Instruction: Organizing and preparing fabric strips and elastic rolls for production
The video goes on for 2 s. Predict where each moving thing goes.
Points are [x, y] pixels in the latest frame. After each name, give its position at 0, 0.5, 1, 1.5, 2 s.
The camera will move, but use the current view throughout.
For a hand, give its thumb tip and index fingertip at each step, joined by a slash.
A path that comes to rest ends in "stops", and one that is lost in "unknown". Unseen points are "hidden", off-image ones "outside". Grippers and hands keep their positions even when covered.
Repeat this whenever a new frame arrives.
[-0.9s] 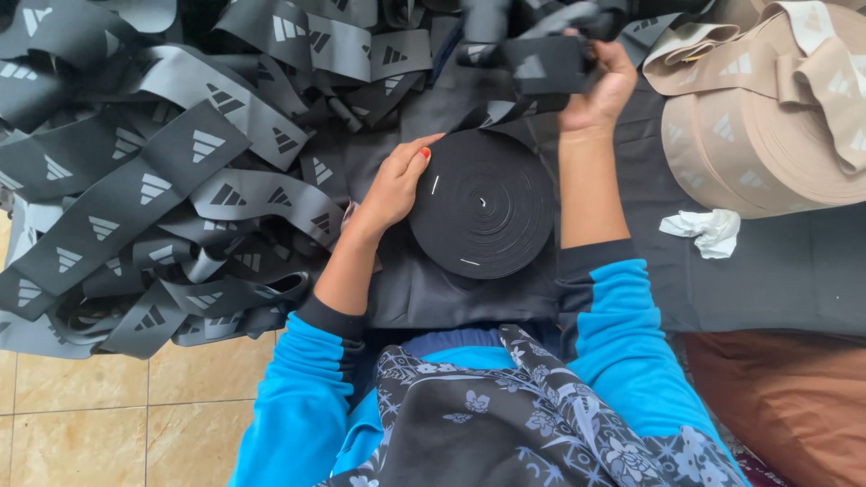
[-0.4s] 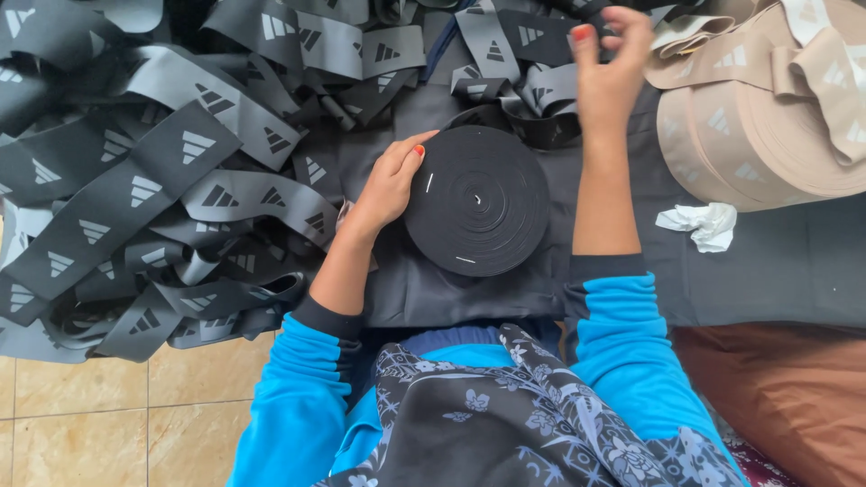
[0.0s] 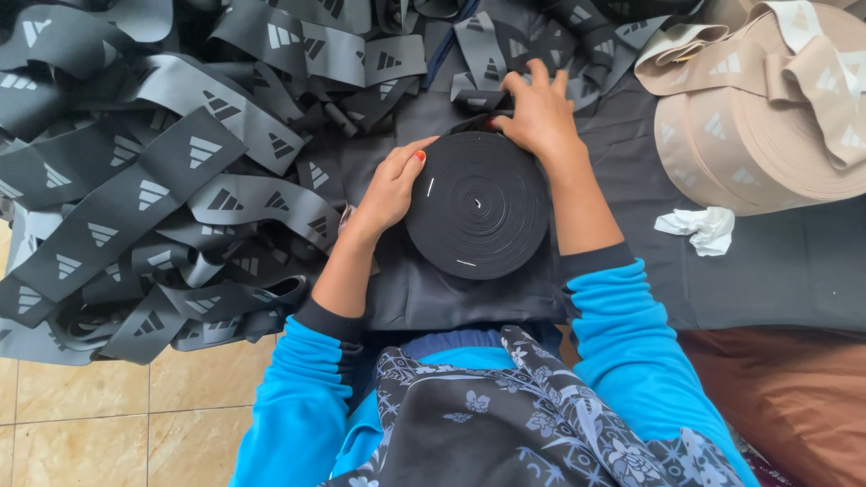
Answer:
tangled black and grey logo elastic strip: [534, 61] [563, 49] [592, 77] stops
right hand: [499, 122]/[507, 87] [625, 39]/[609, 26] [610, 100]/[616, 127] [447, 185]/[467, 124] [457, 163]/[483, 101]

